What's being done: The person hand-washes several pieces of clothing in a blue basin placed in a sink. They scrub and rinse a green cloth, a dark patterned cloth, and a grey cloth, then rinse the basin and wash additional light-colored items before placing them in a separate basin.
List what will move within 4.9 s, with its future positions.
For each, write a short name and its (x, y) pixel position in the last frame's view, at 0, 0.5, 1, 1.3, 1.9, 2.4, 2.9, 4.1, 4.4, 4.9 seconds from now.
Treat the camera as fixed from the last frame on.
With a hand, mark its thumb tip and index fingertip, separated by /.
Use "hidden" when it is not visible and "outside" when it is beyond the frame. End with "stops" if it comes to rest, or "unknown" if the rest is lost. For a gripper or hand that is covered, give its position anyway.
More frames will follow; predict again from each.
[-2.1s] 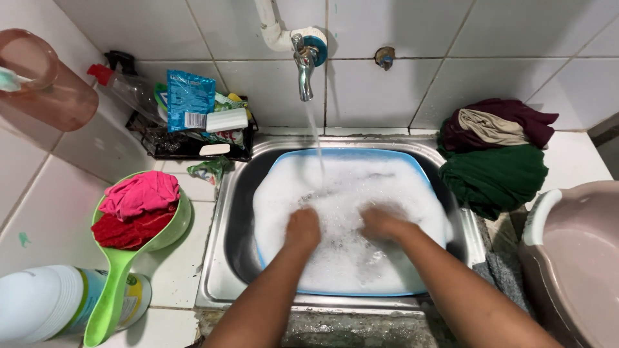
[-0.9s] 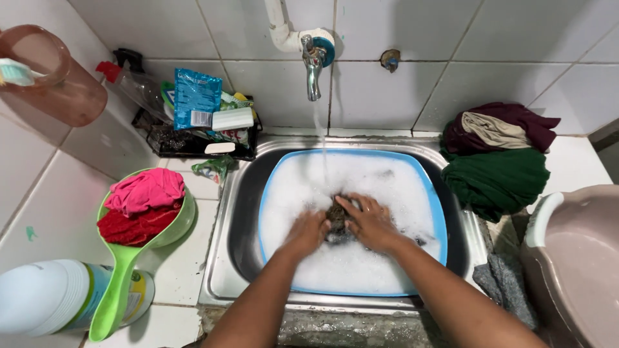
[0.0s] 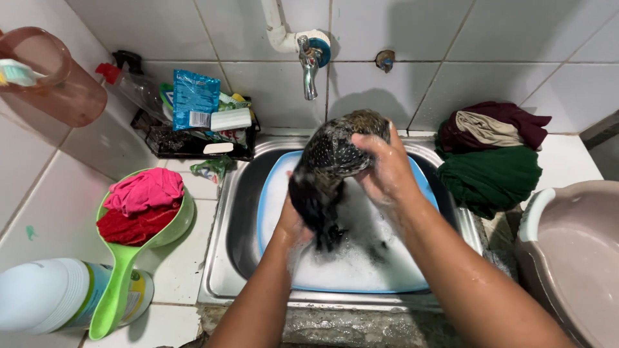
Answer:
dark gold-speckled patterned cloth: (334, 162) (327, 213) (356, 192) (351, 194) (399, 175) (508, 131) (505, 135) stops
plain black cloth: hidden hidden hidden hidden hidden hidden hidden (340, 215) (344, 203) (354, 177)
left hand: (288, 170)/(326, 166) (313, 205)/(307, 211) (361, 195)/(347, 178) (329, 182)/(329, 174) (370, 163)/(387, 163) (445, 153)/(442, 144) (332, 229)/(320, 202) (326, 211)/(330, 215) (327, 245)/(323, 226) (334, 199)/(324, 160)
right hand: (358, 142)/(365, 121) (351, 229)/(360, 211) (369, 172)/(347, 180) (357, 169)/(353, 169) (399, 161)/(393, 133) (506, 135)/(537, 109) (367, 258)/(363, 226) (331, 238)/(329, 208) (356, 230)/(347, 221) (385, 175)/(385, 146)

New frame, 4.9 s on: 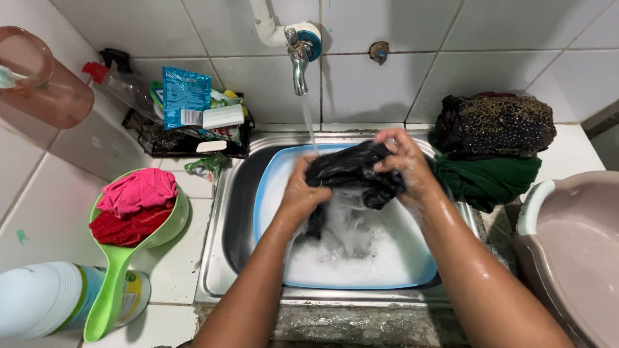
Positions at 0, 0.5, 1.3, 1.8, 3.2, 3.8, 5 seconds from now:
plain black cloth: (350, 172) (353, 198) (354, 194) (376, 176) (474, 107) stops
grey cloth: hidden hidden hidden hidden hidden (349, 200) (411, 133)
left hand: (330, 196)/(318, 156) (363, 195)/(341, 160) (342, 173)/(336, 181) (364, 162)/(381, 163) (316, 245)/(311, 226) (354, 162)/(345, 175) (410, 140)/(391, 117)
right hand: (381, 170)/(381, 140) (363, 180)/(347, 188) (357, 163)/(357, 171) (367, 154)/(382, 139) (360, 223)/(365, 225) (361, 167)/(341, 167) (430, 103)/(446, 99)

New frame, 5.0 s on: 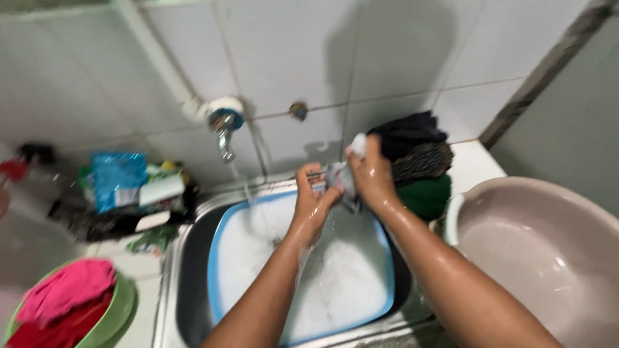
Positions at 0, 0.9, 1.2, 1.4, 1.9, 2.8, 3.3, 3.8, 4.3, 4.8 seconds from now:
grey cloth: (343, 177) (417, 128) stops
blue plastic basin: (301, 266) (301, 266) (301, 266) (301, 266) (301, 266) (301, 266) (305, 261) (301, 265) (252, 295) (224, 331)
left hand: (339, 187)/(321, 168) (313, 204)/(314, 197) (261, 267)/(259, 266) (255, 237)/(261, 232) (250, 175)/(275, 179) (253, 220)/(249, 214) (217, 279)/(210, 272) (209, 273)/(203, 264) (196, 246)/(188, 248) (196, 254)/(189, 251)
right hand: (350, 151)/(363, 145) (337, 166)/(337, 163) (300, 235)/(291, 242) (281, 204)/(267, 214) (218, 140)/(232, 167) (250, 209)/(250, 220) (233, 246)/(229, 254) (229, 255)/(226, 257) (195, 246)/(188, 254) (261, 214)/(248, 212)

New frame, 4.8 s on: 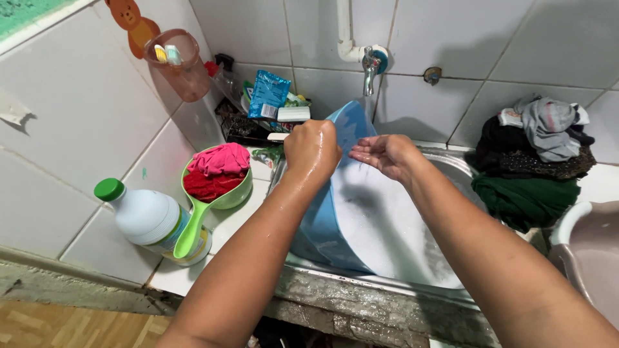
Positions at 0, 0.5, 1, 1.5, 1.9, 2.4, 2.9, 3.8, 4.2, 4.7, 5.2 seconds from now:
blue plastic basin: (339, 193) (325, 189) (344, 169) (378, 199) (385, 202) (379, 207) (380, 199) (349, 174) (326, 198) (359, 174) (382, 202)
left hand: (329, 144)/(325, 140) (325, 118)/(328, 115) (309, 106)/(309, 99) (302, 177)/(294, 177) (319, 160)/(321, 146) (349, 145)/(347, 141) (307, 171)/(304, 162) (301, 131)/(301, 121) (345, 88)/(346, 88) (303, 116)/(299, 111) (300, 179)/(295, 162)
right hand: (373, 145)/(361, 142) (376, 146)/(364, 141) (377, 147)/(367, 144) (373, 122)/(355, 131) (355, 121)/(341, 132) (360, 122)/(345, 126) (348, 132)/(336, 138) (360, 127)/(348, 134) (314, 148)/(295, 152) (362, 147)/(350, 149) (371, 166)/(365, 164)

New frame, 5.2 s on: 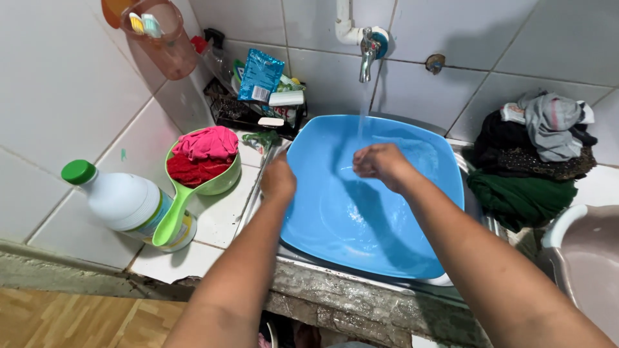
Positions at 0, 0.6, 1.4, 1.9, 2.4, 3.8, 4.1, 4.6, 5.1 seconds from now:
bunch of white, yellow and pink clothes: hidden hidden outside outside outside outside outside (298, 229) (363, 208)
left hand: (288, 171)/(283, 153) (296, 185)/(293, 154) (215, 288)/(210, 275) outside outside outside outside (240, 235)/(271, 216) (337, 198)/(331, 190)
right hand: (362, 159)/(357, 157) (356, 215)/(355, 200) (234, 254)/(225, 244) outside outside outside outside (323, 219)/(323, 180) (365, 170)/(369, 169)

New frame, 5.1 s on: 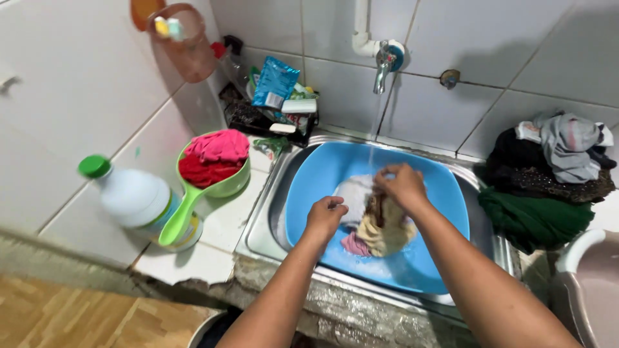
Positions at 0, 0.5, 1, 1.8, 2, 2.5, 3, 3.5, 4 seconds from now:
left hand: (345, 207)/(340, 199) (368, 164)/(369, 167) (386, 137)/(385, 142) (372, 165)/(378, 171) (365, 175)/(371, 179) (369, 201)/(371, 198) (380, 204)/(378, 189) (334, 203)/(340, 190) (368, 185)/(371, 181)
right hand: (374, 180)/(378, 179) (379, 119)/(376, 123) (380, 55)/(376, 48) (405, 83)/(399, 74) (396, 150)/(382, 157) (381, 173)/(376, 180) (381, 175)/(379, 173) (375, 198)/(373, 196) (374, 188)/(377, 193)

